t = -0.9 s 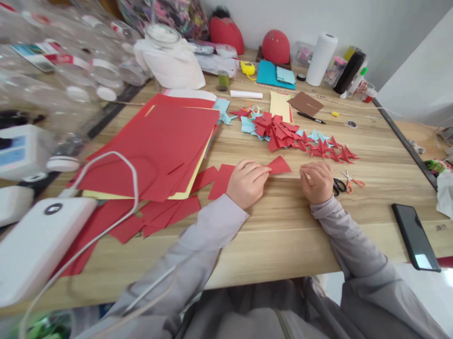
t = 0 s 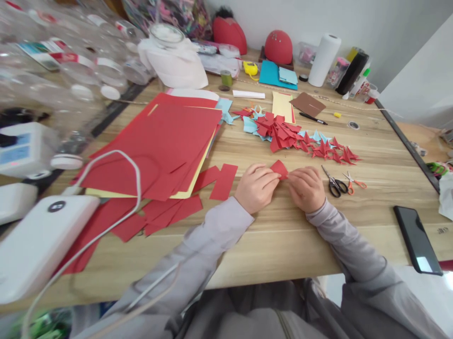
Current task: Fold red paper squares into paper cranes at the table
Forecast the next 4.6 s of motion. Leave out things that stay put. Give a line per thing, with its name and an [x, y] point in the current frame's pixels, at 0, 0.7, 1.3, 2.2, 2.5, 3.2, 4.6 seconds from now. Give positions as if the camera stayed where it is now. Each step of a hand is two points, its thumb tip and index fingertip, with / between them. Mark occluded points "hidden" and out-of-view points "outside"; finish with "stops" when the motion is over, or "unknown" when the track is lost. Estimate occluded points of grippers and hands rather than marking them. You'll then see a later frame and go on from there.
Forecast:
red paper piece: [280, 170] [289, 164] [275, 195] [284, 213] [285, 208] [292, 196] [307, 180]
left hand: [276, 182]/[283, 184] [258, 168]/[265, 168] [278, 172]/[279, 174] [289, 191]/[277, 201] [289, 191]/[275, 200] [287, 191]/[279, 203] [285, 180]/[283, 186]
right hand: [291, 182]/[287, 180] [303, 175]/[297, 174] [286, 188]/[287, 189] [289, 182]/[294, 188] [292, 179]/[297, 184] [294, 178]/[293, 178] [315, 162]/[315, 162]

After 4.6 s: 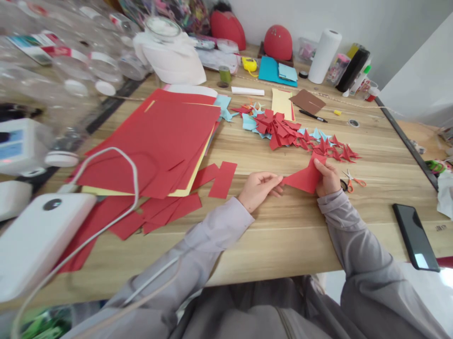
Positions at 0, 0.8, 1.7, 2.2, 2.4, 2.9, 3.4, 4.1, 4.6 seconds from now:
red paper piece: [306, 178] [305, 175] [303, 182] [288, 169] [285, 170] [290, 168] [286, 169] [286, 162] [275, 153]
orange-handled scissors: [352, 180] [352, 180] [352, 180] [352, 180] [352, 180] [349, 178] [332, 178] [295, 177] [299, 167]
left hand: [284, 178]/[283, 184] [281, 176]/[271, 176] [287, 182]/[289, 182] [285, 170]/[293, 177] [286, 170]/[289, 168] [289, 170]/[289, 162] [294, 176]/[282, 160] [290, 170]/[283, 167] [276, 149]/[275, 156]
right hand: [315, 160]/[315, 160] [316, 159]/[314, 160] [322, 156]/[311, 166] [288, 194]/[280, 177] [296, 203]/[290, 187] [352, 185]/[351, 181] unknown

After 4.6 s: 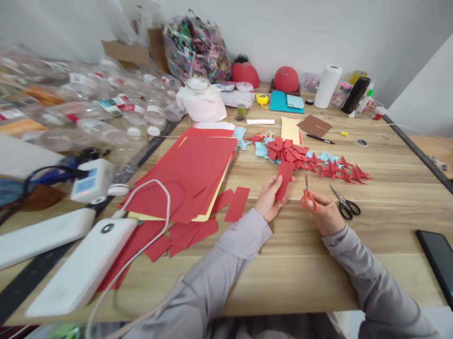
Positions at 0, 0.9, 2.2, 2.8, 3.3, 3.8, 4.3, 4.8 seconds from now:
orange-handled scissors: [307, 193] [304, 202] [303, 200] [302, 201] [303, 202] stops
left hand: [285, 176]/[284, 181] [290, 183]/[289, 185] [293, 188]/[287, 191] [294, 187]/[292, 189] [296, 188]/[293, 194] [298, 189]/[298, 194] [298, 189]/[296, 197] [298, 189]/[294, 198]
right hand: [305, 203]/[304, 194] [311, 206]/[296, 206] [310, 206]/[297, 204] [310, 203]/[299, 206] [312, 208]/[296, 206] [313, 204]/[298, 205] [314, 201]/[297, 204] [315, 200]/[299, 203]

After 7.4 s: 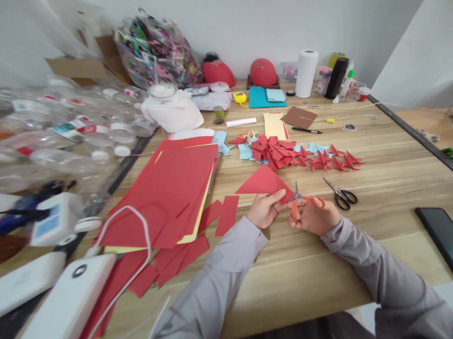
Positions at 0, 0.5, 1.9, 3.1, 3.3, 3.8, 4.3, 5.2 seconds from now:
red paper piece: [266, 182] [264, 180] [268, 189] [270, 187] [269, 187] [265, 183] [265, 179] [275, 188]
orange-handled scissors: [299, 200] [299, 199] [299, 203] [299, 201] [299, 202] [310, 190] [298, 199] [302, 200]
left hand: [286, 190]/[285, 194] [281, 185]/[286, 185] [286, 194]/[285, 197] [288, 195]/[289, 193] [287, 196]/[289, 193] [283, 189]/[286, 192] [284, 187]/[287, 180] [288, 191]/[288, 190]
right hand: [313, 198]/[291, 205] [310, 196]/[293, 206] [311, 202]/[291, 211] [311, 198]/[297, 210] [310, 200]/[297, 210] [320, 190]/[307, 196] [310, 198]/[298, 209] [312, 197]/[294, 206]

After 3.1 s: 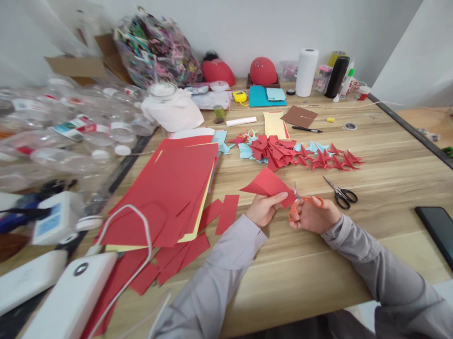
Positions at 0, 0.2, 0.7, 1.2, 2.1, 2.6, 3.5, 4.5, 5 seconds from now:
red paper piece: [270, 186] [269, 185] [265, 182] [266, 178] [275, 187] [276, 187] [277, 188] [279, 190] [271, 185]
orange-handled scissors: [299, 200] [298, 201] [310, 189] [298, 198] [302, 199] [302, 197] [302, 199] [304, 198] [313, 184]
left hand: [288, 194]/[289, 192] [287, 194]/[289, 192] [283, 188]/[286, 191] [284, 186]/[287, 179] [288, 189]/[288, 189] unknown
right hand: [311, 197]/[297, 209] [310, 199]/[297, 209] [320, 188]/[307, 195] [310, 197]/[298, 207] [312, 195]/[294, 205] [314, 194]/[314, 210] [316, 199]/[308, 212] [320, 196]/[318, 213] [314, 193]/[314, 195]

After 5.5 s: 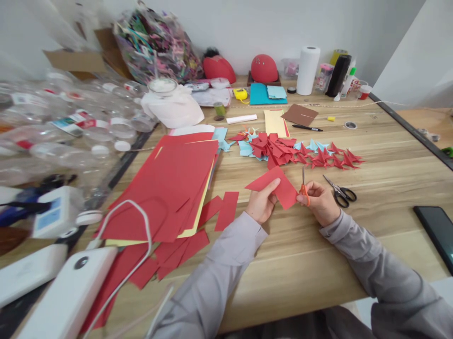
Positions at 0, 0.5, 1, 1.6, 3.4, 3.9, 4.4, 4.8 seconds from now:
orange-handled scissors: [304, 188] [301, 191] [306, 197] [305, 197] [303, 194] [303, 193] [304, 194] [313, 184]
left hand: [281, 181]/[279, 176] [278, 180]/[284, 177] [274, 178]/[278, 174] [286, 188]/[285, 183] [286, 186]/[287, 188] [290, 189]/[294, 189] [291, 188]/[296, 191] [285, 183]/[289, 186]
right hand: [296, 200]/[305, 194] [295, 202]/[303, 198] [312, 198]/[310, 209] [312, 194]/[315, 207] [315, 194]/[318, 210] [313, 191]/[317, 210] [315, 196]/[315, 210] [327, 191]/[324, 203]

